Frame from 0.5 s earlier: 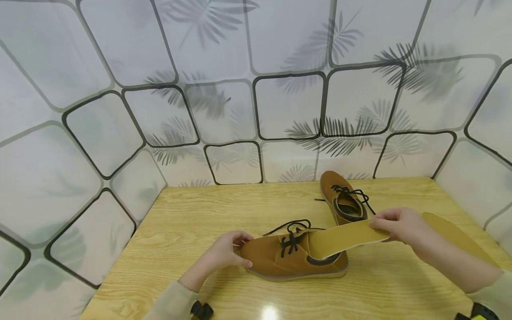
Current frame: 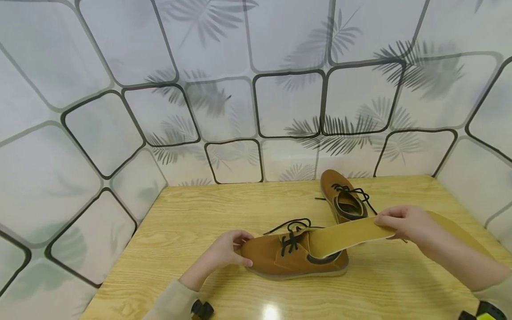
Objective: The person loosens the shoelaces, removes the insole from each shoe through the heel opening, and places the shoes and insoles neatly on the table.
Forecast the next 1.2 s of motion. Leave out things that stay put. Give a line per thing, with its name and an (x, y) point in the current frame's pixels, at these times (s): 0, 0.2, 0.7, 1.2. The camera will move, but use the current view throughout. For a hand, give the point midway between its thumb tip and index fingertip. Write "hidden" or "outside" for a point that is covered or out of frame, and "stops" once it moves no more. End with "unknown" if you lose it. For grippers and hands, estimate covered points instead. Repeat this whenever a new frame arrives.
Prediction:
right hand: (373, 222) (374, 222) (379, 220) (383, 218)

